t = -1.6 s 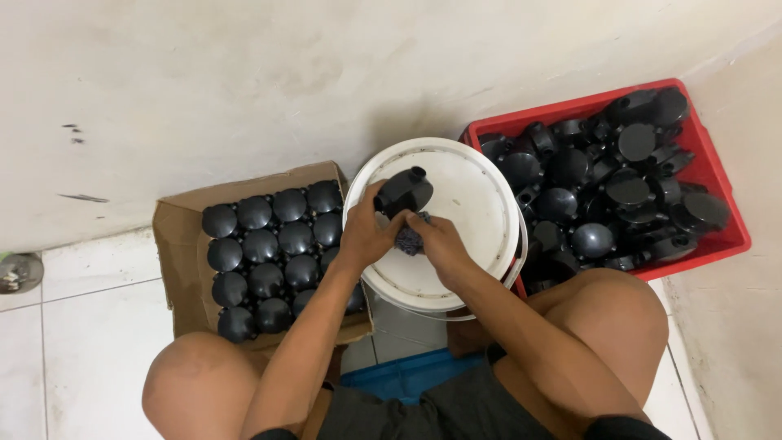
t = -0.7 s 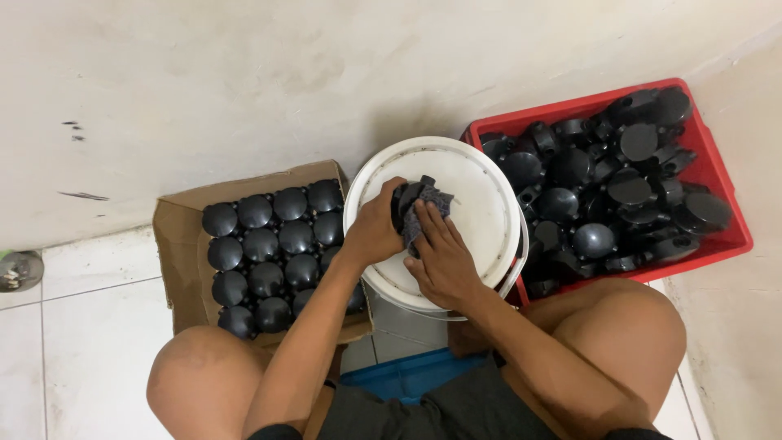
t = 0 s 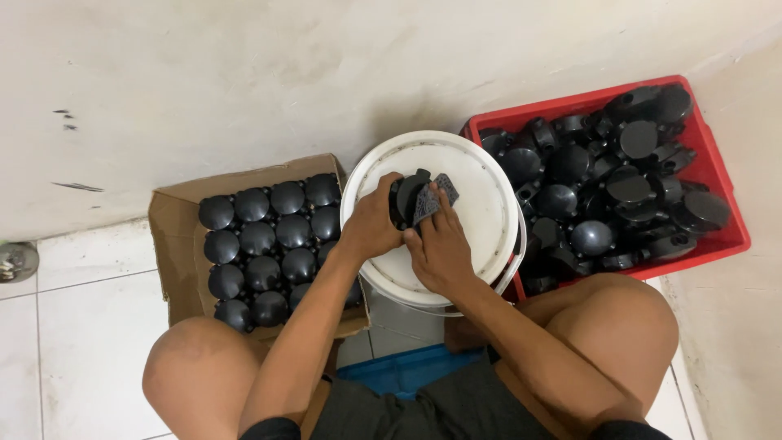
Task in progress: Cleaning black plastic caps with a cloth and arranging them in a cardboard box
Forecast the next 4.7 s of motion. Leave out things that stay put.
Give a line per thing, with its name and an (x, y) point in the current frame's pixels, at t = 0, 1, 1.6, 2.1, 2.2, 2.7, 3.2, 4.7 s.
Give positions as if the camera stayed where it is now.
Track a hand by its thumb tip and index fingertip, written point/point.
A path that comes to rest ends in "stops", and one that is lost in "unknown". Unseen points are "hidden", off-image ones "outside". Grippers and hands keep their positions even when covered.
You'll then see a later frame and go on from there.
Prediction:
black round plastic cap: (409, 199) (408, 198) (410, 200) (414, 200) (414, 200) (417, 197) (412, 199) (264, 233)
blue patterned cloth: (435, 198) (429, 209) (430, 208) (455, 188) (452, 191) (451, 198) stops
left hand: (413, 226)/(401, 180) (411, 228)/(400, 180) (410, 229)/(400, 183) (417, 229)/(395, 172) (418, 228)/(391, 169) (414, 218)/(393, 170) (394, 200)/(387, 177) (250, 251)/(247, 233)
right hand: (405, 229)/(418, 209) (400, 252)/(408, 217) (402, 249)/(409, 215) (445, 221)/(449, 193) (440, 228)/(443, 189) (426, 221)/(433, 190) (432, 206)/(445, 196) (280, 250)/(293, 232)

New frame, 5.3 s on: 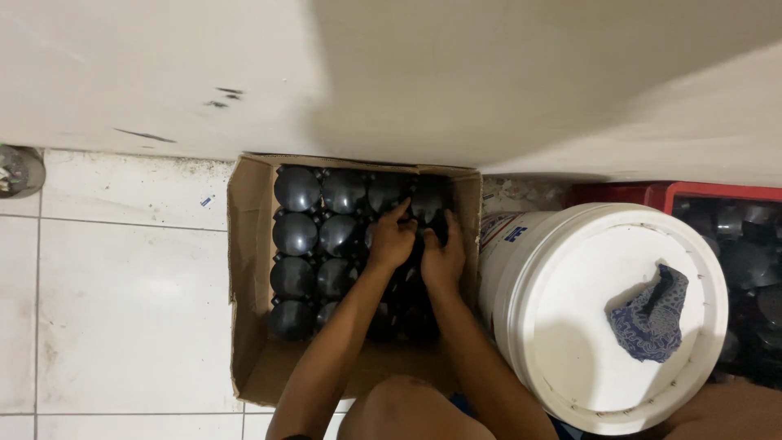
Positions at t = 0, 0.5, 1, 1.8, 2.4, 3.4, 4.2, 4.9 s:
black round plastic cap: hidden hidden hidden hidden hidden hidden (759, 334) outside
left hand: (414, 219)/(410, 199) (418, 215)/(414, 193) (414, 216)/(404, 197) outside outside (770, 335)/outside (746, 356)/(763, 308) outside
right hand: (430, 229)/(450, 209) (427, 229)/(439, 208) (430, 234)/(451, 209) outside outside outside outside outside

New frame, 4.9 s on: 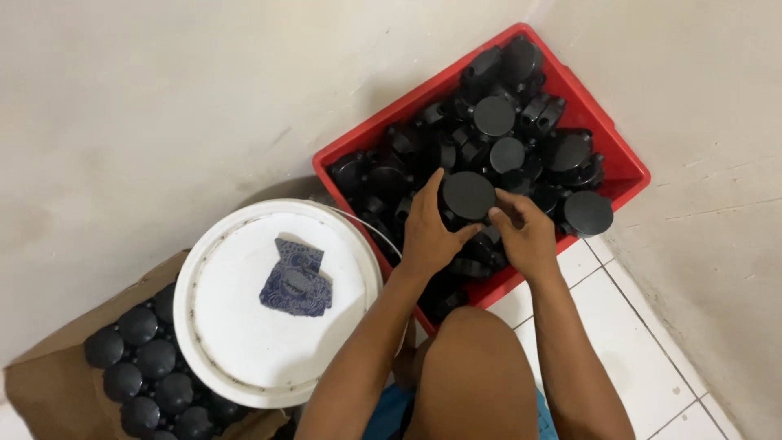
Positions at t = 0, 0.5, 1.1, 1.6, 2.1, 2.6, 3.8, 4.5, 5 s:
blue patterned cloth: (296, 280) (296, 280) (296, 280) (296, 281) (291, 243) (242, 321) (251, 311) (244, 307) (253, 308)
black round plastic cap: (467, 199) (291, 269) (230, 334) (221, 347) (234, 337) (222, 341) (234, 328) stops
left hand: (481, 224)/(439, 168) (311, 289)/(277, 240) (216, 359)/(211, 337) (197, 364)/(181, 337) (253, 369)/(198, 312) (237, 358)/(188, 307) (259, 349)/(194, 304) (248, 350)/(195, 303) (243, 352)/(187, 304)
right hand: (491, 208)/(494, 191) (322, 280)/(314, 234) (251, 315)/(273, 332) (276, 269)/(291, 243) (271, 263)/(286, 260) (234, 370)/(219, 321) (239, 349)/(234, 300) (227, 373)/(213, 324) (241, 362)/(234, 314)

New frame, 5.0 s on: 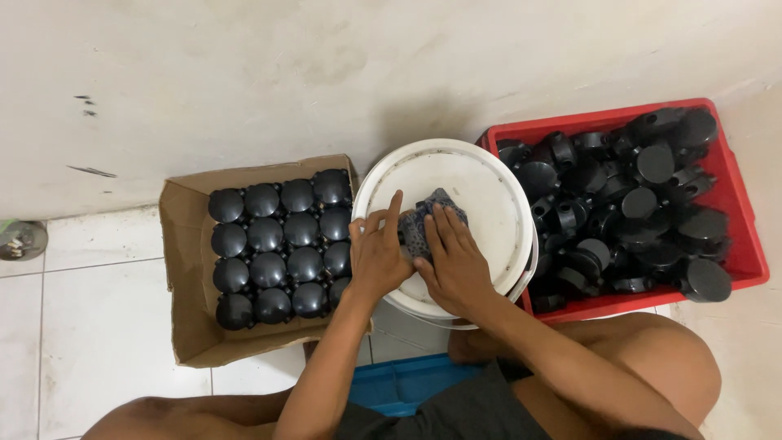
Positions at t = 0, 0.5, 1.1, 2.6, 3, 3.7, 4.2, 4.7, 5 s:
blue patterned cloth: (428, 222) (425, 223) (433, 214) (457, 215) (455, 227) (460, 243) (452, 228) (454, 249) (450, 238)
black round plastic cap: (415, 230) (415, 230) (423, 233) (431, 227) stops
left hand: (407, 253)/(397, 192) (419, 256)/(395, 194) (425, 262)/(411, 206) (431, 255)/(417, 208) stops
right hand: (416, 257)/(427, 217) (418, 257)/(424, 217) (430, 221)/(439, 208) (459, 225)/(466, 237) (458, 240)/(460, 218) (455, 271)/(463, 232) (443, 249)/(458, 212) (440, 276)/(461, 234) (435, 266)/(461, 224)

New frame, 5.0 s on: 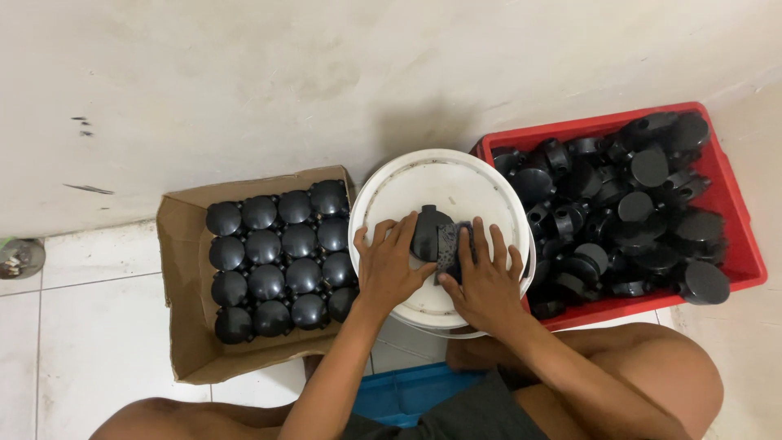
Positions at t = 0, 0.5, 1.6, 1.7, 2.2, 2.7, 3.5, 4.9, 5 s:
blue patterned cloth: (452, 248) (452, 251) (443, 229) (444, 230) (445, 232) (432, 237) (431, 238) (441, 231) (442, 233)
left hand: (437, 262)/(415, 215) (437, 261)/(415, 213) (437, 263)/(414, 210) (436, 263)/(414, 211) (435, 261)/(416, 213) (425, 264)/(411, 213) (431, 270)/(413, 215) (415, 266)/(398, 203) (412, 257)/(397, 202)
right hand: (437, 276)/(462, 233) (443, 276)/(461, 235) (441, 251)/(447, 212) (441, 251)/(447, 211) (436, 264)/(428, 245) (426, 279)/(423, 235) (432, 273)/(424, 236) (411, 278)/(406, 232) (412, 301)/(404, 253)

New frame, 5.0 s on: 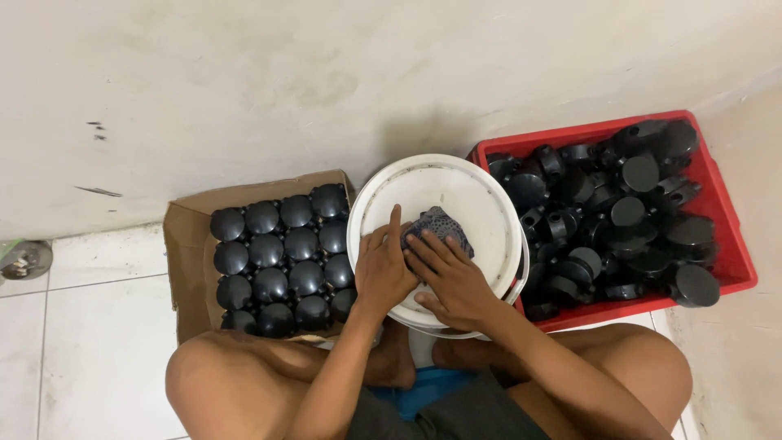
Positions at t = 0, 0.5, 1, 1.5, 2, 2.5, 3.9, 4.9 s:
blue patterned cloth: (439, 233) (449, 226) (450, 225) (452, 226) (451, 239) (459, 230) (452, 256) (515, 211)
left hand: (410, 257)/(396, 204) (431, 270)/(400, 206) (433, 270)/(404, 205) (433, 273)/(410, 209) (418, 271)/(405, 208) (432, 270)/(422, 219) (430, 263)/(422, 234) (427, 265)/(422, 233)
right hand: (410, 300)/(402, 254) (435, 231)/(439, 217) (446, 224)/(441, 221) (437, 238)/(439, 209) (420, 290)/(415, 252) (438, 250)/(444, 216) (461, 247)/(444, 222) (534, 219)/(523, 212)

